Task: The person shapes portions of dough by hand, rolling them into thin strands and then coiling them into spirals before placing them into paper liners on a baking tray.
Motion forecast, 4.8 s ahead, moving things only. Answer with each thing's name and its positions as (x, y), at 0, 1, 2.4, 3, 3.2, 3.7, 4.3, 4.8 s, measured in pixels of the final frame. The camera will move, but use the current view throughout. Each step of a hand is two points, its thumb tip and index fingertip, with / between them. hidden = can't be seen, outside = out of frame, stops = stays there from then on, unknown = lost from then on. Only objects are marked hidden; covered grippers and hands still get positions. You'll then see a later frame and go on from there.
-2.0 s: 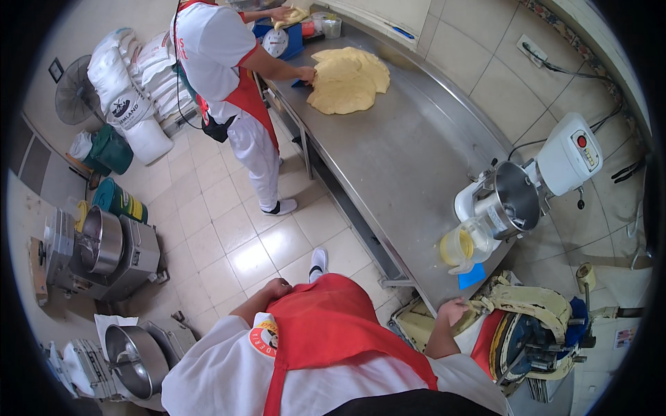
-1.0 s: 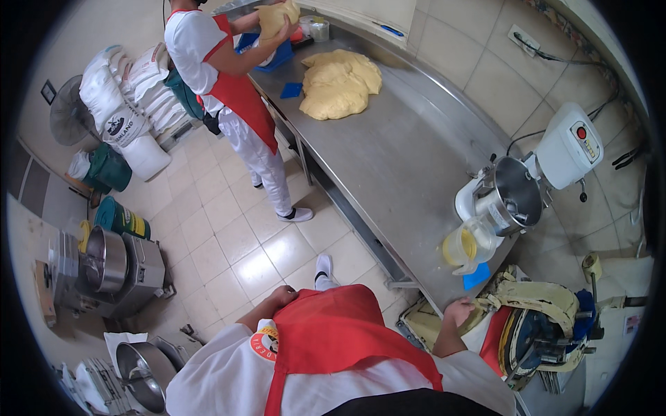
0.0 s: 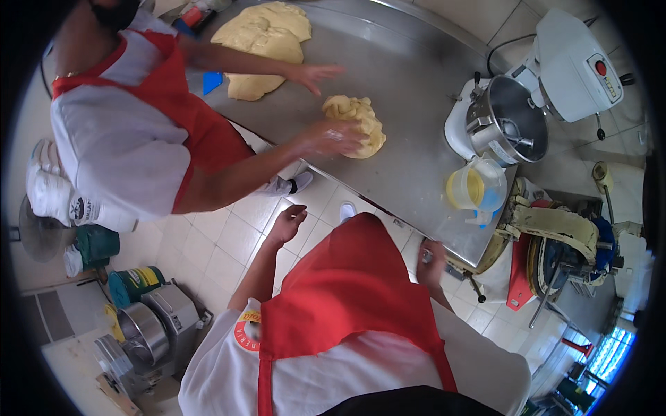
large yellow dough ball: (356, 125) (360, 123) (348, 128) (376, 107) (365, 143) (362, 156) (358, 149) (366, 138)
left hand: (305, 213)/(304, 209) (338, 95)/(357, 100) (346, 85)/(358, 98) (374, 83)/(381, 72) (366, 126)/(366, 122) (361, 138)/(362, 134) (354, 140)/(352, 118) (373, 129)/(379, 108)
right hand: (424, 245)/(428, 242) (378, 92)/(372, 96) (386, 106)/(369, 103) (397, 97)/(388, 98) (374, 128)/(376, 131) (365, 154)/(371, 146) (366, 147)/(376, 134) (372, 127)/(377, 120)

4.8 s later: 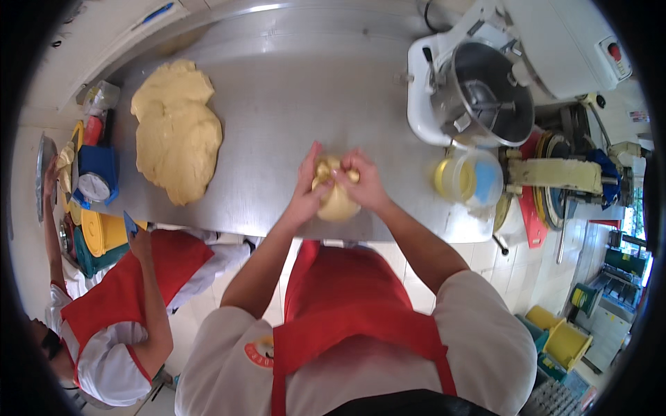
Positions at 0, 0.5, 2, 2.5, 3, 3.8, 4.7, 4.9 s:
large yellow dough ball: (336, 189) (305, 176) (329, 81) stops
left hand: (339, 178)/(333, 151) (280, 158)/(282, 149) (268, 185)/(268, 184) (261, 305)/(263, 308) (264, 286)/(265, 287) (275, 307)/(277, 308) (266, 288)/(266, 289) (269, 290)/(269, 290)
right hand: (336, 174)/(338, 163) (321, 191)/(333, 156) (306, 62)/(310, 44) (320, 83)/(323, 72) (396, 201)/(404, 185) (396, 206)/(404, 188) unknown

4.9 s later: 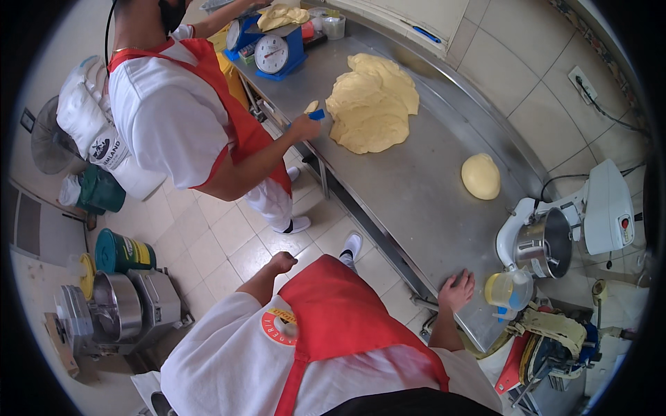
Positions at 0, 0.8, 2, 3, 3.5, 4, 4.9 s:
large yellow dough ball: (282, 17) (282, 17) (282, 17) (433, 191) (459, 214) (467, 206) (471, 226)
left hand: (298, 261)/(293, 262) (303, 265)/(299, 265) (312, 260)/(307, 261) (433, 216)/(442, 199) (470, 174)/(468, 185) (467, 182)/(470, 188) (476, 195)/(478, 202)
right hand: (455, 277)/(468, 270) (455, 278)/(467, 271) (454, 279)/(467, 271) (448, 281)/(463, 273) (473, 216)/(462, 206) (492, 211)/(482, 198) (500, 219)/(482, 207)

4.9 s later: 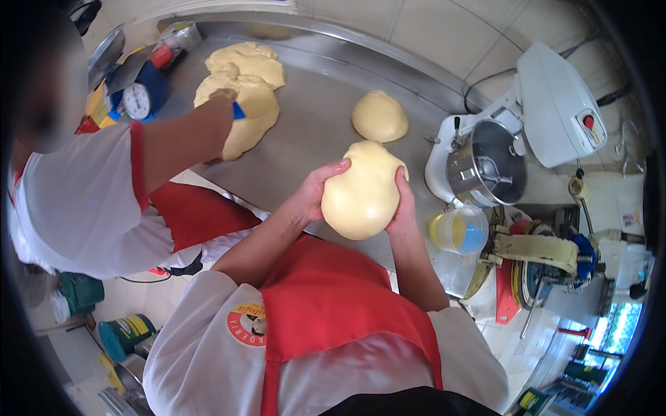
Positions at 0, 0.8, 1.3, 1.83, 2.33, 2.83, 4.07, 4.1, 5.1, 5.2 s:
large yellow dough ball: (363, 191) (352, 197) (354, 192) (345, 205) (345, 202) (342, 203) (291, 124) (292, 109) (321, 70) (321, 71)
left hand: (345, 159)/(362, 160) (323, 180)/(330, 173) (357, 204)/(341, 156) (345, 194)/(342, 191) (352, 183)/(348, 181) (344, 184)/(340, 168) (284, 126)/(304, 112) (286, 111)/(306, 96) (318, 82)/(312, 72) (333, 75)/(330, 62)
right hand: (400, 167)/(375, 160) (385, 171)/(365, 163) (358, 192)/(356, 187) (347, 195)/(347, 193) (355, 182)/(355, 181) (346, 178)/(350, 175) (281, 152)/(294, 107) (281, 140)/(292, 93) (335, 81)/(342, 72) (356, 106)/(360, 96)

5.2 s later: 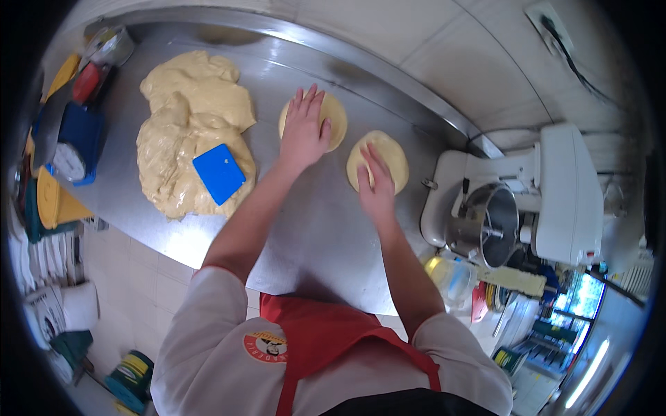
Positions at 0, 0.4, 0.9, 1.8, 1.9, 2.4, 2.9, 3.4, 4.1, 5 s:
left hand: (326, 119)/(320, 96) (359, 127)/(357, 102) (386, 239)/(395, 216) (341, 369)/(348, 365) (348, 371)/(354, 366) (376, 360)/(378, 352) (423, 352)/(422, 345) (455, 362)/(454, 357) (489, 345)/(487, 341) (508, 328)/(506, 326)
right hand: (359, 169)/(361, 152) (392, 313)/(396, 306) (338, 354)/(339, 351) (285, 399)/(284, 396) (286, 398)/(284, 395) (325, 409)/(323, 406) outside/(364, 415) (402, 403)/(398, 402) (457, 394)/(454, 393) (508, 362)/(507, 361)

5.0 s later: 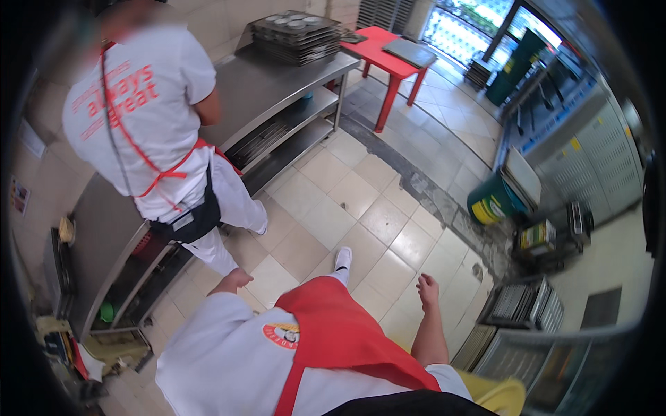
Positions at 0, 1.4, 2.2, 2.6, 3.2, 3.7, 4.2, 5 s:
small yellow dough piece: hidden hidden hidden hidden hidden (210, 81) (230, 86) (245, 94)
left hand: (256, 279)/(249, 282) (291, 142)/(288, 148) (256, 109)/(241, 109) (257, 110)/(242, 110) (256, 113)/(240, 113) (258, 111)/(241, 111) (238, 93)/(229, 96) (245, 115)/(236, 114)
right hand: (420, 280)/(420, 276) (342, 67)/(344, 62) (327, 70)/(336, 61) (327, 70)/(336, 61) (326, 70)/(334, 61) (254, 83)/(248, 80) (227, 82)/(224, 85) (232, 91)/(236, 76)

